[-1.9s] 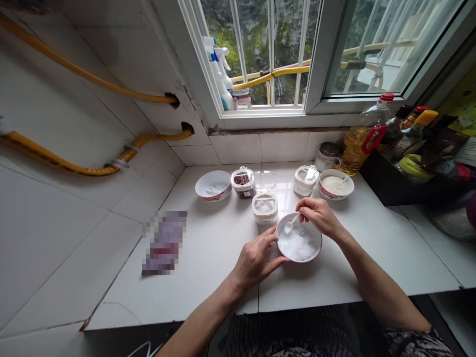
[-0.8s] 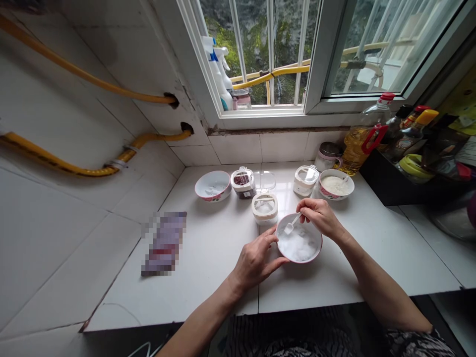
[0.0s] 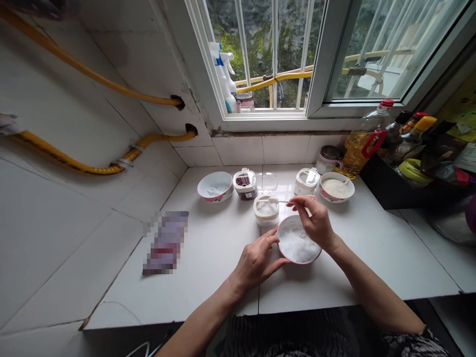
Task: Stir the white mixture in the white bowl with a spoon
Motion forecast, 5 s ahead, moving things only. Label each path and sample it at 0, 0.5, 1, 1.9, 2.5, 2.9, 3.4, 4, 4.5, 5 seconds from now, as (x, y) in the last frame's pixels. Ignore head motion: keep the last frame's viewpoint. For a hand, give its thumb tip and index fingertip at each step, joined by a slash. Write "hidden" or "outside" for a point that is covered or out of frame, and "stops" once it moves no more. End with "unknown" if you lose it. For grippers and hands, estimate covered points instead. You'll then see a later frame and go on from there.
small white plastic spoon: (281, 201) (291, 225) (293, 225) (282, 200) (292, 223) (291, 225) (293, 219) (291, 210) (289, 224) (290, 226)
right hand: (295, 203)/(290, 203) (300, 216)/(294, 221) (300, 214)/(296, 218) (297, 200)/(293, 200) (300, 214)/(295, 218) (298, 216)/(294, 220) (302, 205)/(300, 208) (305, 204)/(299, 207) (295, 219)/(289, 224) (298, 219)/(292, 224)

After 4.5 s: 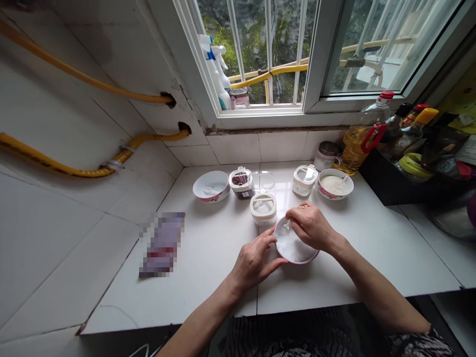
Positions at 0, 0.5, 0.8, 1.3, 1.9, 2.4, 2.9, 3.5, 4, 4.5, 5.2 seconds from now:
small white plastic spoon: (288, 223) (289, 225) (289, 226) (290, 225) (288, 205) (290, 214) (290, 223) (293, 223) (295, 221) (274, 206) (286, 228)
right hand: (294, 218)/(287, 223) (296, 218)/(290, 223) (297, 218)/(291, 224) (298, 216)/(293, 222) (301, 198)/(298, 199) (304, 205)/(298, 208) (297, 216)/(290, 221) (302, 210)/(299, 213) (303, 207)/(300, 210) (290, 207)/(283, 209) (294, 224)/(285, 229)

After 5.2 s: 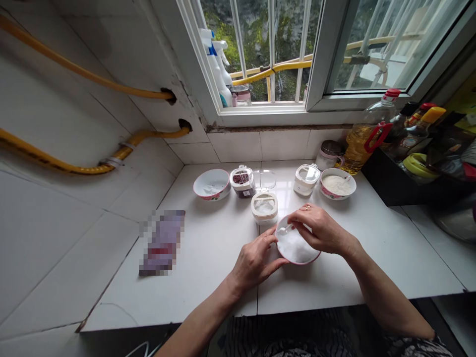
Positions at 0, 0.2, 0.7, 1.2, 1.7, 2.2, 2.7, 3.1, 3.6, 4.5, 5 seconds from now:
small white plastic spoon: (287, 228) (288, 229) (290, 229) (290, 226) (293, 223) (297, 223) (297, 221) (298, 221) (286, 203) (290, 225) (292, 225)
right hand: (295, 225)/(286, 229) (297, 223)/(290, 229) (299, 220)/(292, 225) (298, 219)/(292, 224) (303, 212)/(299, 216) (306, 210)/(301, 213) (307, 208)/(303, 211) (307, 208)/(303, 210) (300, 197)/(297, 197) (297, 219)/(290, 225) (301, 215)/(297, 218)

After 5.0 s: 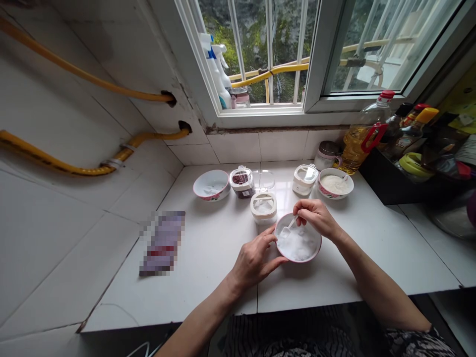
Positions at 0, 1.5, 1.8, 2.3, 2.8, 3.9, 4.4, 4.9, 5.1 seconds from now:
small white plastic spoon: (291, 224) (292, 224) (291, 223) (279, 199) (293, 221) (295, 226) (295, 225) (273, 205) (280, 202)
right hand: (299, 214)/(295, 217) (299, 216)/(294, 221) (300, 211)/(296, 215) (293, 200)/(288, 200) (304, 210)/(299, 215) (302, 215)/(296, 220) (301, 213)/(297, 217) (289, 203)/(283, 204) (297, 205)/(291, 206)

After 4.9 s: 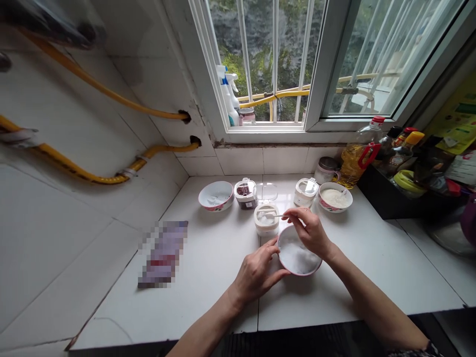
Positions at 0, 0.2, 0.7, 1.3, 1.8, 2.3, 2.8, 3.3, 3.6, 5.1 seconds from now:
small white plastic spoon: (276, 216) (283, 214) (292, 240) (301, 241) (304, 249) (298, 249) (295, 255) (297, 243) (295, 231) (295, 237)
right hand: (292, 215)/(286, 216) (299, 217)/(293, 218) (300, 233)/(290, 234) (309, 231)/(302, 237) (310, 240)/(304, 246) (305, 238)/(301, 243) (301, 244)/(296, 249) (304, 228)/(301, 230) (306, 218)/(303, 219) (296, 224)/(295, 232)

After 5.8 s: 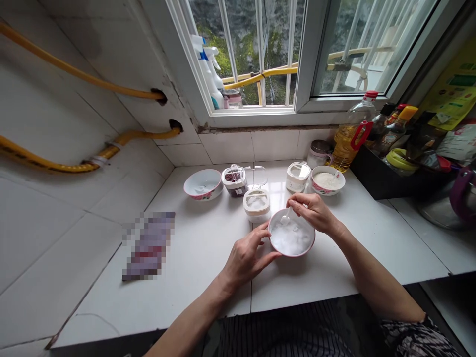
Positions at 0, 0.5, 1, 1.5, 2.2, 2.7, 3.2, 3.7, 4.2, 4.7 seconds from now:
small white plastic spoon: (286, 215) (288, 218) (285, 218) (286, 220) (286, 217) (285, 217) (283, 206) (271, 194) (283, 217) (281, 221)
right hand: (289, 202)/(288, 211) (289, 204)/(287, 213) (291, 205)/(285, 210) (293, 205)/(288, 209) (292, 203)/(287, 206) (292, 202)/(287, 205) (292, 194)/(286, 196) (284, 197)/(275, 197) (289, 207)/(284, 213) (288, 208)/(283, 213)

